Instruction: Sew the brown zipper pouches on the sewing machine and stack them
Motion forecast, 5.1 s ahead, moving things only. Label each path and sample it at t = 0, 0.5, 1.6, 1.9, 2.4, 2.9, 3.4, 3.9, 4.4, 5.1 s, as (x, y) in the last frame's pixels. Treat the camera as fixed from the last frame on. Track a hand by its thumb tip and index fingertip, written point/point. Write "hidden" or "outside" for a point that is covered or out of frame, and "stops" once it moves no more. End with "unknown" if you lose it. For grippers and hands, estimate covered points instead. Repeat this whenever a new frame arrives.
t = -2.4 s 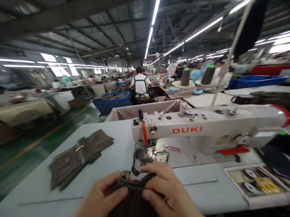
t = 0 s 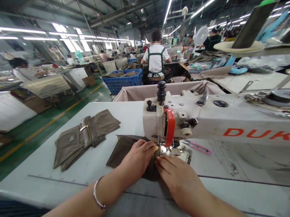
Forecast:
brown zipper pouch: (135, 157) (135, 156) (134, 154) (135, 151) (136, 147) (137, 148) (137, 148) (137, 141) (137, 131) (131, 172)
left hand: (153, 154)/(161, 150) (153, 154)/(161, 148) (154, 169)/(165, 164) (157, 168)/(164, 163) (156, 167)/(162, 165) (157, 170)/(163, 170) (160, 171)/(164, 173) (158, 161)/(162, 162) (156, 147)/(159, 148) (158, 158)/(163, 159)
right hand: (163, 173)/(154, 165) (162, 172)/(154, 164) (164, 185)/(158, 185) (164, 182)/(156, 180) (170, 176)/(160, 178) (171, 173)/(163, 175) (174, 172)/(162, 170) (172, 169)/(160, 163) (171, 165)/(161, 159) (172, 166)/(161, 160)

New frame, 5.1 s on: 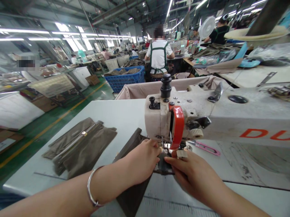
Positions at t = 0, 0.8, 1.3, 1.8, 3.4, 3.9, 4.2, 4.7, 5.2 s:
brown zipper pouch: (134, 172) (155, 183) (148, 184) (149, 186) (148, 185) (147, 174) (148, 164) (146, 150) (146, 137)
left hand: (161, 158)/(167, 159) (131, 157)/(150, 174) outside outside outside outside (167, 216)/(167, 205) (160, 185)/(168, 186) (160, 161)/(164, 162)
right hand: (176, 166)/(164, 161) (169, 160)/(166, 159) outside outside outside unknown

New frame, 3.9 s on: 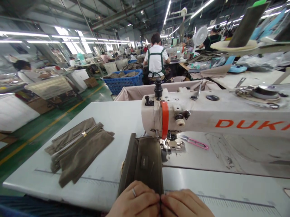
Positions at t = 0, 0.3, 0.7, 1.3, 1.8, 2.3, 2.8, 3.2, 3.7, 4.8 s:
brown zipper pouch: (144, 167) (145, 159) (143, 146) (143, 135) (142, 126) (141, 126) (132, 146) (134, 160) (136, 161) (140, 136)
left hand: (157, 207)/(162, 210) (161, 201)/(162, 193) (156, 175)/(163, 176) (156, 155)/(160, 156) (155, 144)/(158, 146) (153, 143)/(155, 144) (152, 184)/(154, 152) (153, 182)/(160, 167) (159, 180)/(164, 170) (150, 150)/(155, 148)

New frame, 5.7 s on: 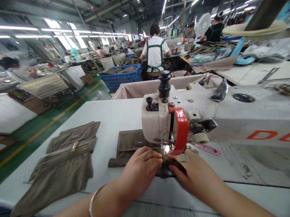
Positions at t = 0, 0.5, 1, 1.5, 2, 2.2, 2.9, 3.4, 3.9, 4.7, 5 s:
brown zipper pouch: (139, 149) (139, 149) (139, 139) (139, 139) (139, 139) (139, 139) (94, 209) hidden hidden hidden hidden
brown zipper pouch: (65, 160) (65, 160) (65, 160) (65, 160) (65, 160) (65, 160) (65, 160) (65, 160) (69, 162) (121, 209) (129, 209)
left hand: (162, 164)/(165, 163) (163, 163)/(165, 163) (162, 150)/(163, 153) (161, 149)/(162, 153) (160, 151)/(163, 152) (161, 152)/(163, 152) outside/(52, 204) (28, 193)/(38, 179) (85, 143)/(83, 141) outside/(128, 198) (126, 204)/(127, 196)
right hand: (174, 164)/(167, 160) (171, 163)/(169, 167) (174, 155)/(167, 154) stops

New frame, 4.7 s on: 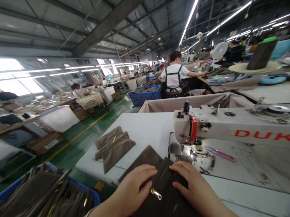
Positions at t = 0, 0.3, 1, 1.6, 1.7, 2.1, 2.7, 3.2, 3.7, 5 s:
brown zipper pouch: (156, 184) (161, 187) (173, 201) (174, 202) (174, 201) (152, 172) (164, 154) (165, 156) (164, 155) (167, 153)
left hand: (154, 193)/(161, 178) (158, 185)/(159, 179) (171, 187)/(170, 179) (170, 184)/(167, 179) (168, 183)/(167, 179) (168, 156)/(168, 155) (180, 153)/(184, 150) (180, 156)/(186, 155) (180, 156)/(186, 154) (183, 171)/(189, 168)
right hand: (178, 183)/(171, 169) (180, 183)/(177, 167) (185, 191)/(184, 200) (185, 192)/(189, 202) (187, 196)/(188, 200) (175, 183)/(167, 178) (191, 172)/(181, 163) (189, 177)/(182, 168) (188, 173)/(182, 168) (209, 166)/(199, 159)

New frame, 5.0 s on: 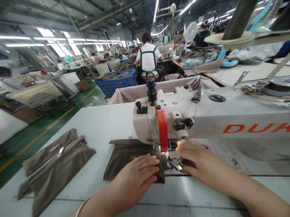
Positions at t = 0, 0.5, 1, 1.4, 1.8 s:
brown zipper pouch: (135, 160) (134, 160) (133, 152) (135, 150) (134, 148)
left hand: (156, 179)/(162, 171) (153, 173)/(164, 165) (156, 167)/(164, 164) (154, 172)/(159, 172) (147, 165)/(159, 158)
right hand: (184, 162)/(173, 157) (166, 184)/(162, 188) (165, 181)/(156, 180) (187, 145)/(186, 146) (187, 144)/(185, 146)

